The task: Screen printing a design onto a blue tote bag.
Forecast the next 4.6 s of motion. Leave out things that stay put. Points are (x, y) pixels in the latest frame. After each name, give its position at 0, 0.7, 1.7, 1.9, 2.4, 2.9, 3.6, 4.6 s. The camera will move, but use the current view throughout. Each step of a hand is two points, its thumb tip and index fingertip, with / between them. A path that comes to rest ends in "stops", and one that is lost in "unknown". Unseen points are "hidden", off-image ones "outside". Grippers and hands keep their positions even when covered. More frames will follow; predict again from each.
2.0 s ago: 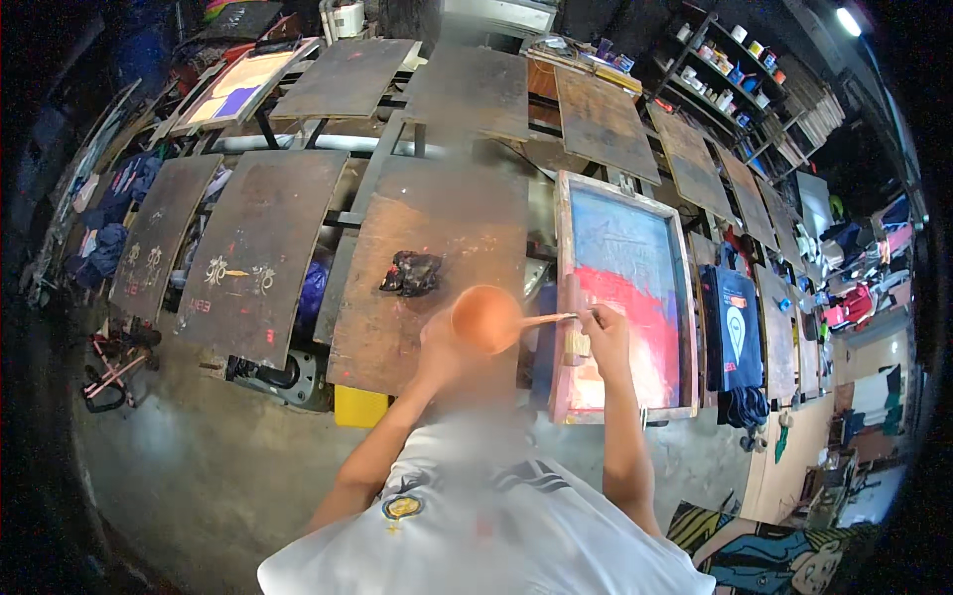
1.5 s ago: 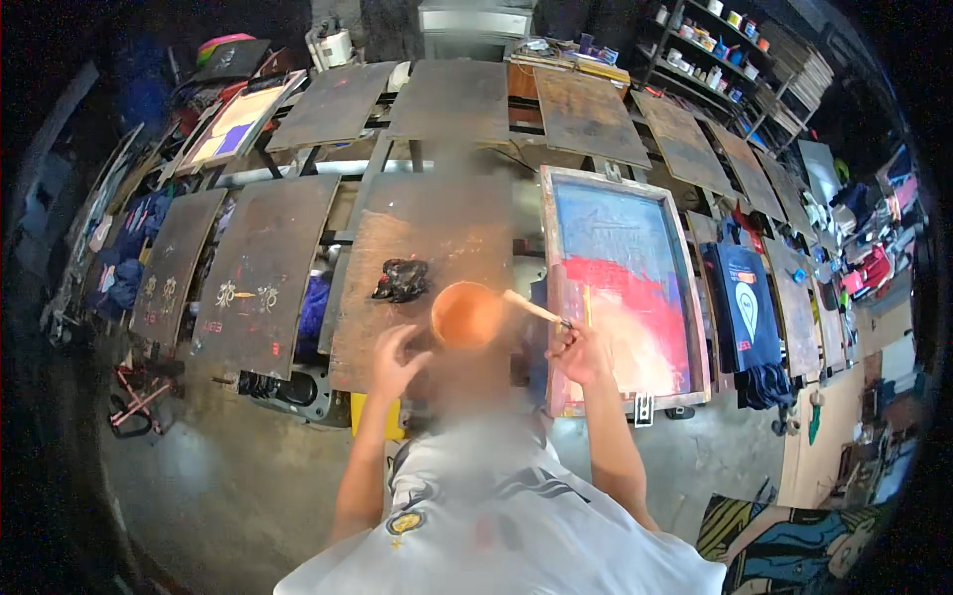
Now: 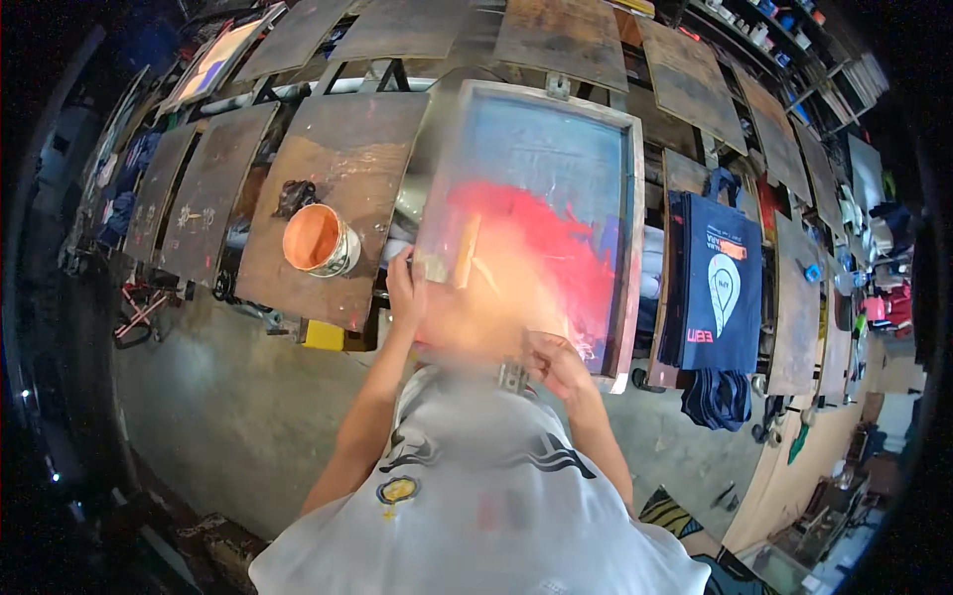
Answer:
ink-coated spatula: (502, 302) (526, 289) (503, 331) (507, 330) (533, 336) (520, 332) (526, 344) (358, 231)
left hand: (418, 262)/(410, 248) (413, 262)/(411, 252) (411, 261)/(414, 254) (410, 261)/(413, 255) (412, 261)/(414, 255) (411, 261)/(414, 254) (400, 260)/(410, 251) (395, 298)/(407, 299)
right hand: (532, 339)/(521, 347) (537, 338)/(530, 333) (520, 355)/(527, 335) (524, 355)/(531, 335) (563, 346)/(561, 343) (554, 340)/(550, 337) (557, 348)/(550, 350) (397, 230)/(407, 259)

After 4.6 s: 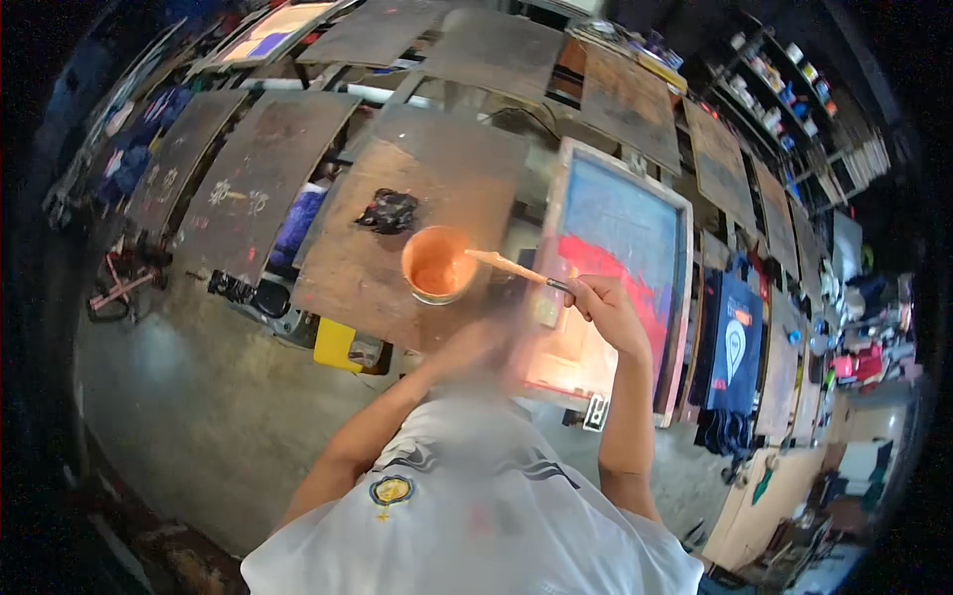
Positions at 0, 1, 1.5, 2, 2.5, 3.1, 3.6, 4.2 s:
ink-coated spatula: (521, 271) (466, 266) (470, 258) (471, 251) (470, 254) (470, 254) (470, 254) hidden
wooden squeegee: (551, 295) (551, 295) (551, 295) (551, 295) (544, 283) (566, 287) (579, 384) (561, 374)
left hand: (503, 336)/(505, 336) (503, 378)/(501, 376) (507, 356)/(510, 352) (526, 358)/(531, 353) (513, 330)/(515, 329) (549, 312)/(549, 312) (577, 413)/(578, 381) (559, 410)/(549, 393)
right hand: (573, 280)/(571, 306) (500, 295)/(510, 282) (467, 243)/(477, 245) (480, 240)/(489, 245) (535, 276)/(560, 256) (584, 317)/(590, 309) (631, 397)/(621, 381) (610, 392)/(604, 377)

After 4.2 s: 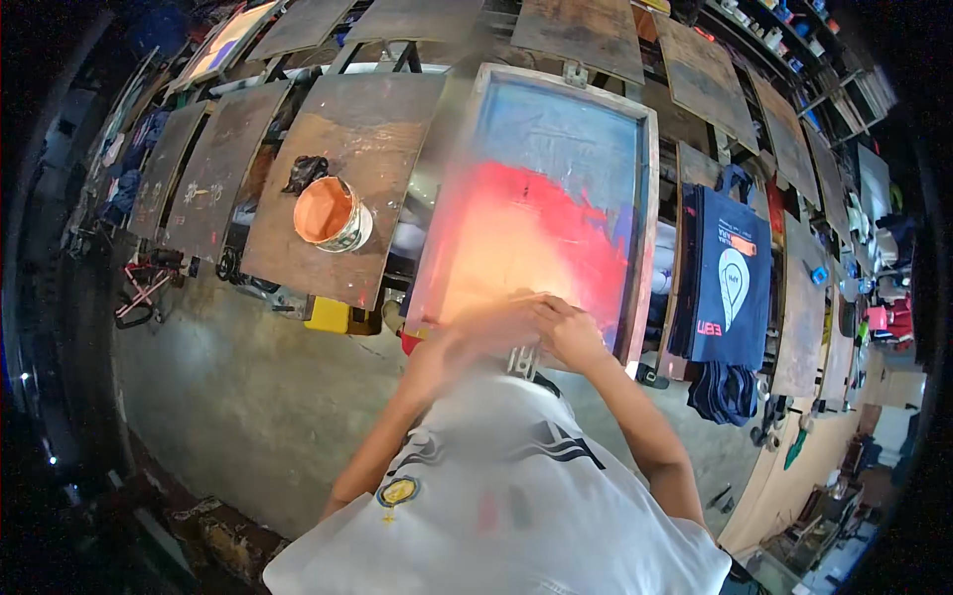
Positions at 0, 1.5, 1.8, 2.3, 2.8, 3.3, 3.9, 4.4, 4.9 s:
wooden squeegee: (497, 317) (461, 317) (493, 321) (489, 321) (493, 319) (499, 321) (499, 316) (486, 274) (497, 275)
left hand: (473, 356)/(463, 336) (420, 319)/(415, 301) (464, 347)/(458, 328) (465, 348)/(459, 328) (465, 350)/(457, 330) (472, 353)/(464, 334) (486, 353)/(476, 332) (457, 302)/(452, 289) (470, 311)/(461, 303)
right hand: (543, 336)/(531, 317) (499, 325)/(496, 303) (538, 339)/(528, 319) (534, 338)/(527, 317) (536, 336)/(528, 319) (540, 336)/(532, 319) (547, 340)/(534, 319) (536, 272)/(518, 260) (532, 264)/(517, 260)

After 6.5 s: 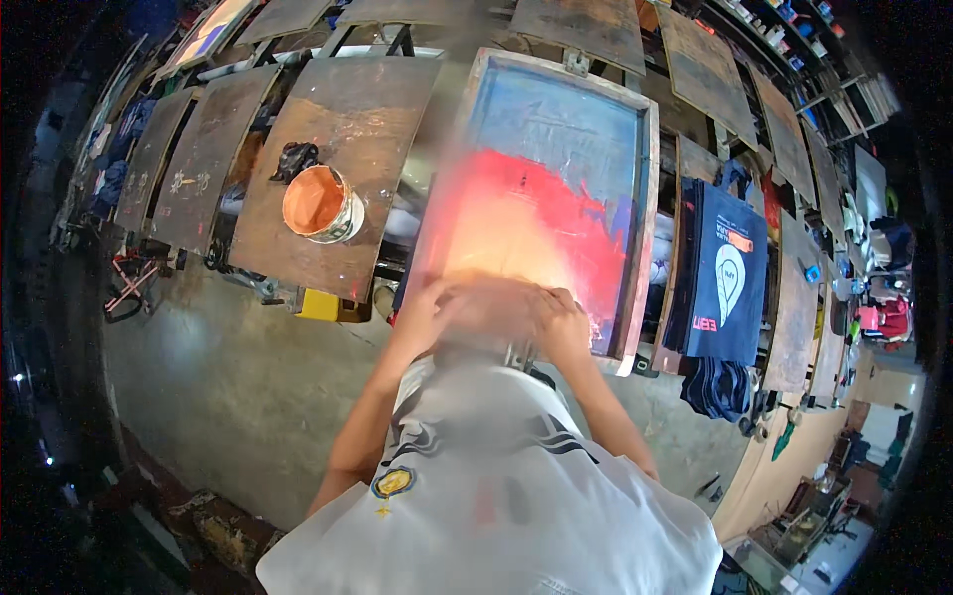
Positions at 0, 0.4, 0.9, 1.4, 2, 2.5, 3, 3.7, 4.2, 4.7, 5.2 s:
wooden squeegee: (493, 299) (493, 302) (491, 303) (488, 300) (494, 302) (548, 266) (508, 241) (536, 258) (477, 251) (509, 259) (514, 273)
left hand: (461, 301)/(457, 286) (459, 313)/(452, 297) (464, 304)/(459, 286) (464, 302)/(460, 287) (469, 314)/(464, 298) (539, 229)/(527, 223) (504, 213)/(493, 210) (535, 229)/(525, 223) (462, 214)/(450, 209) (516, 230)/(499, 219) (524, 244)/(521, 228)
right hand: (530, 319)/(531, 299) (531, 327)/(529, 305) (533, 323)/(532, 306) (536, 320)/(536, 305) (534, 326)/(536, 306) (559, 307)/(565, 298) (515, 281)/(530, 274) (536, 294)/(550, 290) (502, 271)/(510, 261) (514, 293)/(529, 287) (502, 305)/(521, 305)

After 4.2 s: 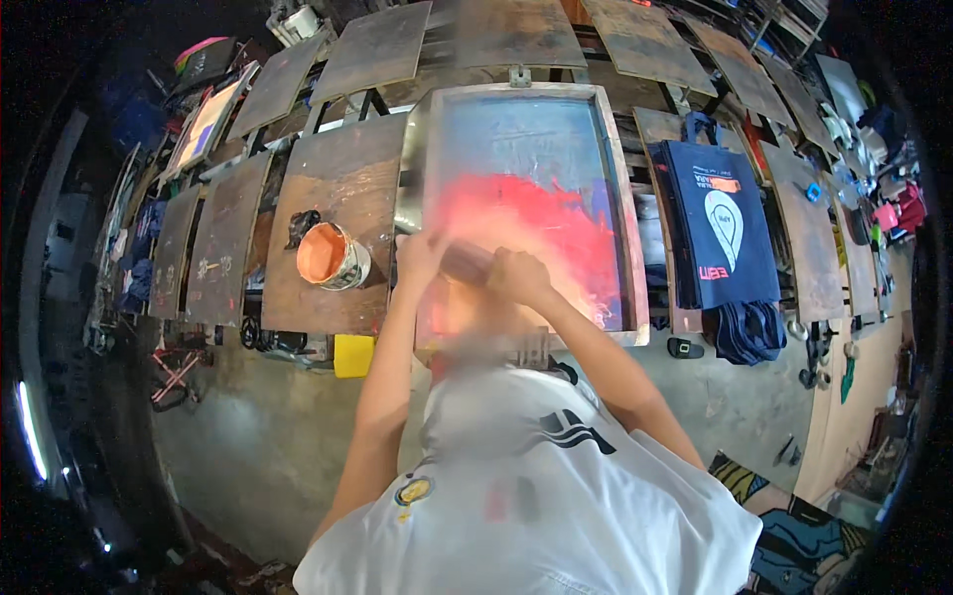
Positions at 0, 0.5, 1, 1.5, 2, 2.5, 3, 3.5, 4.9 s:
wooden squeegee: (472, 265) (504, 265) (510, 276) (506, 285) (499, 286) (501, 261) (473, 310) (473, 264) (465, 287)
left hand: (449, 235)/(440, 236) (502, 237)/(486, 233) (511, 246)/(506, 234) (512, 254)/(509, 243) (517, 255)/(514, 244) (498, 229)/(496, 216) (444, 326)/(435, 314) (455, 277)/(443, 268) (441, 297)/(432, 282)
right hand: (498, 276)/(504, 266) (516, 293)/(529, 286) (507, 308)/(526, 304) (491, 314)/(514, 313) (484, 312)/(504, 317) (499, 288)/(519, 288) (509, 317)/(501, 306) (518, 262)/(506, 255) (507, 289)/(501, 281)

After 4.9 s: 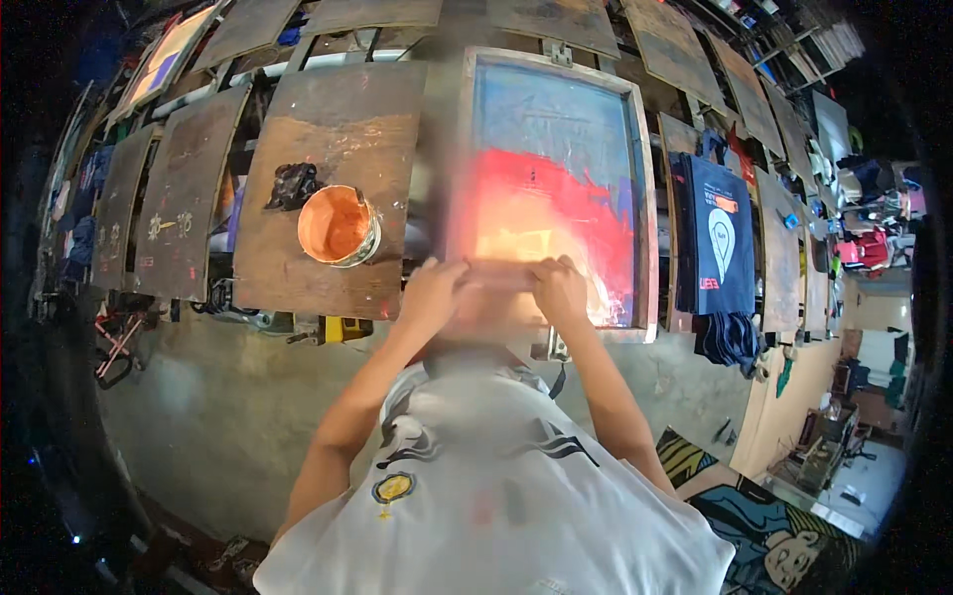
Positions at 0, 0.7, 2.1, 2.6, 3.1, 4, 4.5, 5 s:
wooden squeegee: (497, 277) (494, 296) (487, 296) (492, 266) (523, 300) (510, 284) (505, 315) (521, 313)
left hand: (476, 287)/(464, 269) (471, 303)/(459, 291) (458, 301)/(453, 285) (460, 281)/(446, 265) (468, 324)/(455, 310) (484, 297)/(469, 279) (482, 329)/(466, 309) (497, 327)/(479, 306)
right hand: (538, 281)/(532, 273) (533, 305)/(527, 295) (527, 288)/(527, 276) (500, 266)/(497, 258) (528, 306)/(525, 294) (536, 289)/(535, 279) (534, 321)/(533, 309) (545, 311)/(546, 305)

